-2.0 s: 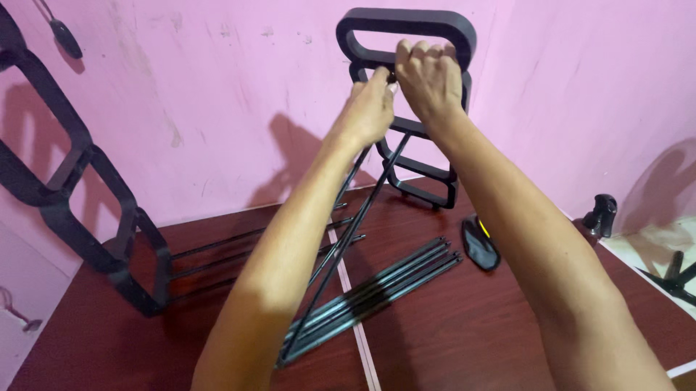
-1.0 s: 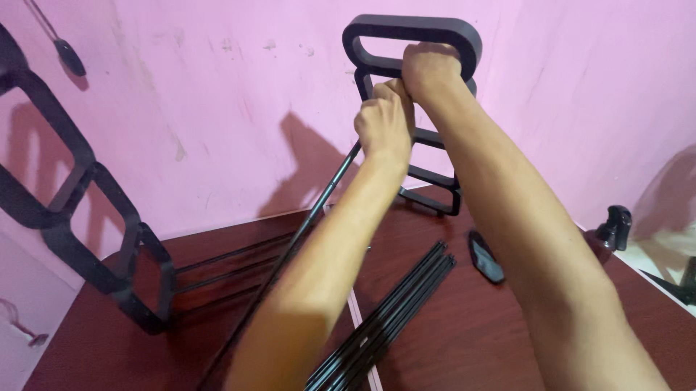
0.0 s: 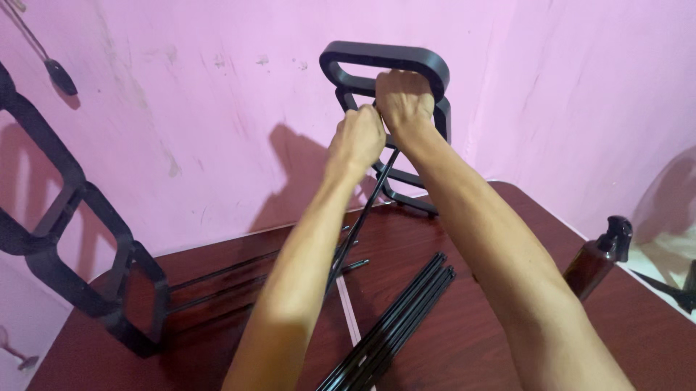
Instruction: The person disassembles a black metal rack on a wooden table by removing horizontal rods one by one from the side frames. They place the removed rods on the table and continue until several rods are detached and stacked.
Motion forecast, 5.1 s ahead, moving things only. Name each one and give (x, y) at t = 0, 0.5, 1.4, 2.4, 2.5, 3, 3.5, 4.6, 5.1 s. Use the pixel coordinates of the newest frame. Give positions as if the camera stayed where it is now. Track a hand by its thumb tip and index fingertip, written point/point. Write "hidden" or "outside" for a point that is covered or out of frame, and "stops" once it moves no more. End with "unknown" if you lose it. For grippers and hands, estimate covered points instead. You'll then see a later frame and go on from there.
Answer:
black plastic rack side frame: (394, 136) (400, 137) (440, 131) (416, 132) stops
thin black metal rod: (326, 206) (335, 210) (298, 232) (277, 310) (283, 326) (325, 377) (313, 379) (312, 377) (348, 343)
bundle of black metal rods: (386, 326) (386, 326) (386, 326) (386, 326) (386, 326) (386, 326) (386, 326) outside outside
left hand: (371, 117)/(374, 124) (383, 111)/(384, 137) (348, 143)/(343, 171) (360, 236)/(350, 245) (364, 249)/(352, 259) (387, 331)/(380, 318) (397, 324)/(387, 288) (384, 378)/(359, 329) (355, 375)/(351, 332)
right hand: (392, 89)/(396, 96) (400, 92)/(403, 98) (449, 81)/(450, 88) (401, 129)/(392, 107) (411, 144)/(408, 122) (463, 238)/(482, 216) (443, 294)/(445, 270) (418, 315)/(413, 302) (447, 290)/(443, 282)

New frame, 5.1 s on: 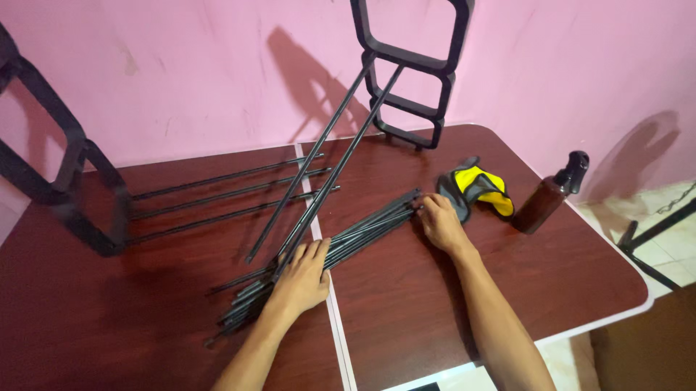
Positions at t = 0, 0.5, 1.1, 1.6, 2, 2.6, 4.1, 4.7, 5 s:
bundle of black metal rods: (326, 258) (331, 251) (329, 256) (326, 256) (326, 251) (324, 253) (320, 251) (316, 255) (337, 239)
left hand: (325, 273)/(325, 237) (325, 268)/(325, 233) (330, 272)/(324, 240) (334, 268)/(325, 233) (337, 269)/(318, 232) (335, 265)/(320, 232) (337, 264)/(321, 230) (343, 268)/(326, 226) (372, 277)/(360, 226)
right hand: (420, 212)/(418, 204) (413, 214)/(407, 207) (415, 218)/(411, 202) (405, 219)/(409, 199) (402, 223)/(404, 199) (396, 223)/(402, 195) (399, 210)/(410, 187) (397, 216)/(402, 198) (402, 200)/(412, 176)

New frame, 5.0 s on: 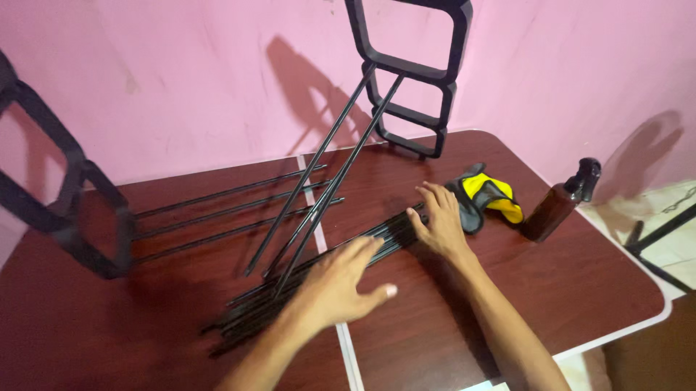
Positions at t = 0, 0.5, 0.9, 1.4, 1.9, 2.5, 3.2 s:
black plastic rack side frame: (409, 63) (414, 61) (417, 70) (413, 77) (412, 74) (413, 77) (439, 70)
thin black metal rod: (309, 171) (320, 160) (314, 173) (304, 173) (307, 174) (310, 168) (301, 183)
left hand: (391, 294)/(374, 243) (359, 102)/(348, 88) (375, 80)/(367, 68) (379, 71)/(377, 92) (372, 86)/(368, 88) (371, 82)/(370, 88) (359, 112)/(358, 125)
right hand: (412, 213)/(420, 190) (391, 81)/(393, 49) (390, 82)/(397, 55) (382, 78)/(398, 76) (383, 80)/(397, 76) (386, 80)/(396, 78) (407, 70)/(413, 71)

